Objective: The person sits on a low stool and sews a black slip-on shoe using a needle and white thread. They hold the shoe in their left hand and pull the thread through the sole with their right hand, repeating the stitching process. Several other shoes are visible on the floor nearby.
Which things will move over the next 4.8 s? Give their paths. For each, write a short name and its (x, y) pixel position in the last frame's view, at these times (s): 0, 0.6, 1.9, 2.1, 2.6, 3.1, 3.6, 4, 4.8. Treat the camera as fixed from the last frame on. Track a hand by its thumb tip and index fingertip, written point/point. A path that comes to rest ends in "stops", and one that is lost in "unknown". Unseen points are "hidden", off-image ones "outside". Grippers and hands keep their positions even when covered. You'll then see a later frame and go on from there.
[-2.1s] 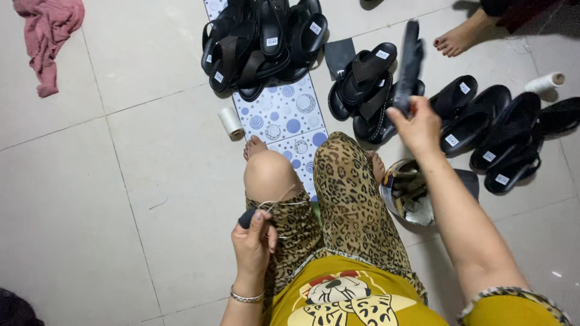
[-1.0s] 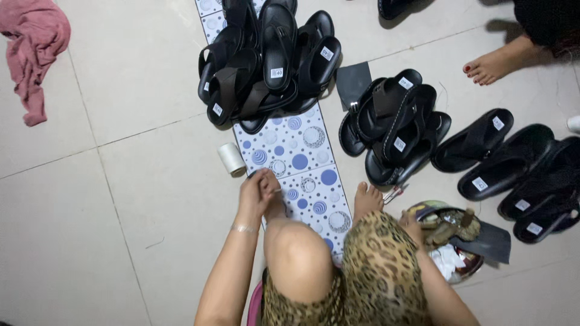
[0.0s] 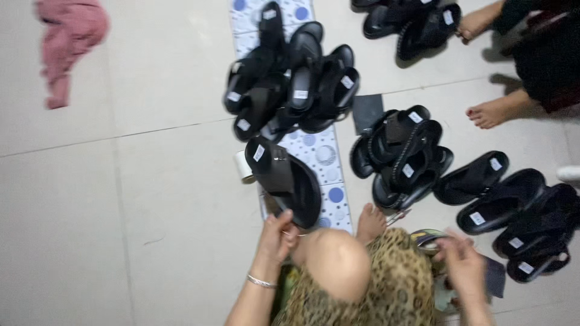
black sandal with brown strap: (284, 181) outside outside outside (363, 324) (360, 313) (361, 322) stops
left hand: (291, 215)/(278, 215) outside/(268, 310) outside outside outside outside outside outside outside
right hand: (438, 245)/(441, 235) outside outside outside outside outside outside outside outside

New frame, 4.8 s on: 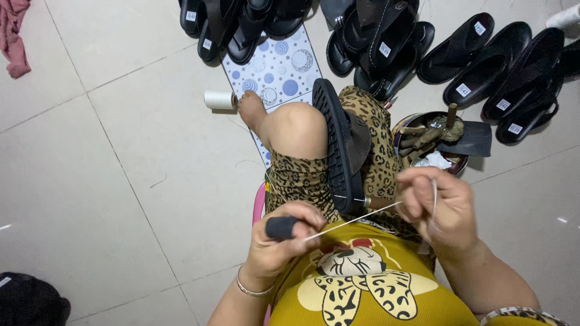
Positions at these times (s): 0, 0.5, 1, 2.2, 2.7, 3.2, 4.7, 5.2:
wooden-handled awl: (379, 202) (368, 195) (375, 202) (413, 200) (487, 229) hidden hidden hidden
length of white thread: (353, 220) (321, 211) (296, 203) (312, 202) (351, 190) (313, 188) (382, 211) (364, 207)
left hand: (313, 246)/(313, 242) (313, 202)/(312, 202) (354, 224)/(357, 212) (197, 190)/(198, 177) (225, 178)/(219, 169) (186, 161)/(201, 161) (61, 166)/(67, 140) unknown
right hand: (412, 193)/(392, 190) (361, 207)/(359, 185) (371, 210)/(367, 193) (396, 205)/(385, 195) (525, 181)/(510, 208) (574, 203)/(565, 191) unknown

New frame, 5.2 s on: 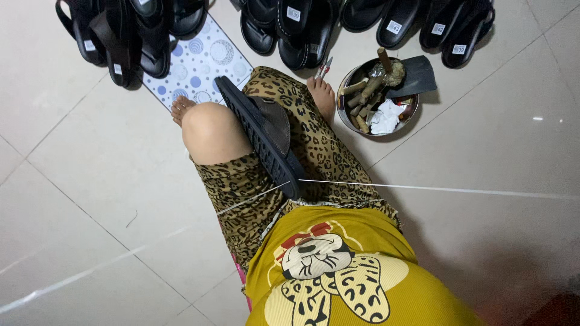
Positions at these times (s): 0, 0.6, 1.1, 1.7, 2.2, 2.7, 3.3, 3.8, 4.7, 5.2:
black sandal with brown strap: (263, 136) (263, 136) (253, 129) (257, 132) (252, 128) (248, 133) (256, 132) stops
wooden-handled awl: hidden hidden (318, 168) (302, 174) (320, 174) (335, 184) hidden hidden (333, 116) (314, 180)
length of white thread: (322, 179) (276, 186) (272, 186) (276, 185) (225, 191) (292, 185) (300, 182) (299, 190) (280, 197) (279, 193)

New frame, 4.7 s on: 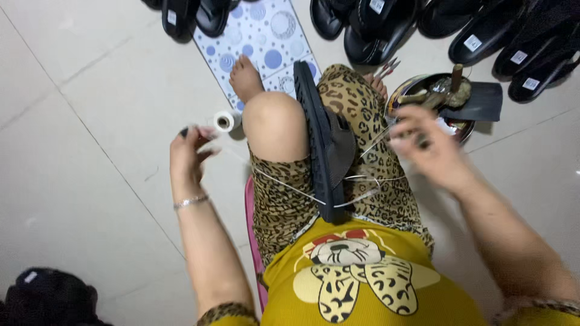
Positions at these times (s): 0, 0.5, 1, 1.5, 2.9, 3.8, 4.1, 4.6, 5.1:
black sandal with brown strap: (324, 142) (325, 139) (322, 128) (331, 133) (327, 133) (324, 135) (326, 144) stops
wooden-handled awl: (403, 136) (365, 197) (336, 193) hidden (350, 191) (386, 194) (351, 210) hidden hidden
length of white thread: (317, 199) (329, 204) (267, 188) (280, 190) (272, 191) (316, 194) (299, 196) (357, 195) (292, 176)
left hand: (191, 128)/(196, 139) (328, 220)/(308, 170) (336, 210)/(321, 176) (332, 215)/(335, 193) (324, 209)/(316, 188) (353, 224)/(340, 233) (327, 270)/(332, 264) (299, 238)/(285, 253) (224, 127)/(235, 119)
right hand: (388, 149)/(389, 136) (377, 209)/(351, 197) (347, 199)/(334, 189) (360, 203)/(351, 189) (351, 202)/(348, 187) (371, 203)/(375, 211) (339, 217)/(329, 211) (362, 201)/(365, 206) (353, 229)/(352, 232)

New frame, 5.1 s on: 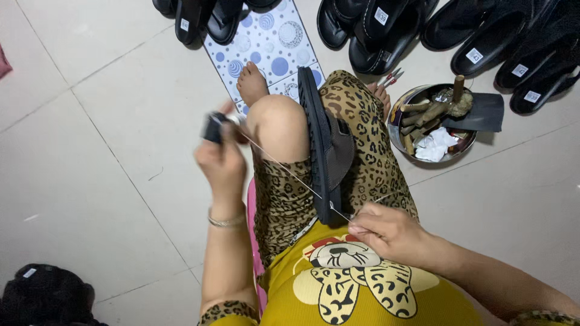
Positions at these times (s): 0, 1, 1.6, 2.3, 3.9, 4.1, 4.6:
black sandal with brown strap: (325, 147) (325, 147) (323, 134) (332, 144) (328, 142) (325, 147) (325, 147)
wooden-handled awl: hidden (373, 193) (332, 190) (379, 191) hidden hidden hidden
length of white thread: (295, 177) (310, 194) (268, 184) (358, 197) (352, 198) (347, 197) (295, 177)
left hand: (231, 127)/(241, 121) (278, 191)/(268, 172) (338, 211)/(325, 171) (329, 199)/(330, 174) (333, 221)/(310, 232) (304, 192)/(315, 198) (213, 116)/(229, 116)
right hand: (353, 232)/(352, 236) (376, 208)/(355, 194) (339, 199)/(341, 191) (416, 200)/(397, 184) (559, 132)/(562, 120) (465, 165)/(461, 148) (344, 217)/(343, 224)

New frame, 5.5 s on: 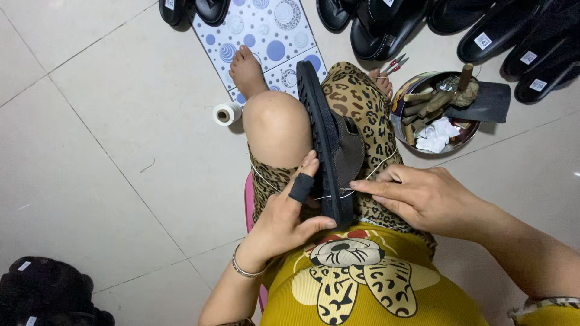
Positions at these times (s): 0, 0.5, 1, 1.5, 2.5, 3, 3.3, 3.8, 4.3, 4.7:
wooden-handled awl: (362, 188) (360, 185) (344, 184) (365, 189) (393, 202) (399, 171) hidden hidden hidden (365, 176)
length of white thread: (344, 195) (344, 195) (344, 195) (336, 196) (343, 188) (364, 177) (357, 187) (311, 178) (288, 175) (289, 178)
left hand: (335, 228)/(316, 165) (348, 219)/(328, 168) (349, 219)/(328, 161) (322, 200)/(327, 192) (363, 220)/(334, 161) (355, 216)/(331, 173) (302, 215)/(289, 210) (252, 159)/(273, 151) (172, 123)/(186, 118) (191, 118)/(197, 127)
right hand: (381, 202)/(354, 188) (395, 202)/(360, 186) (351, 193)/(341, 180) (371, 195)/(364, 170) (395, 213)/(392, 216) (396, 167)/(394, 165) unknown

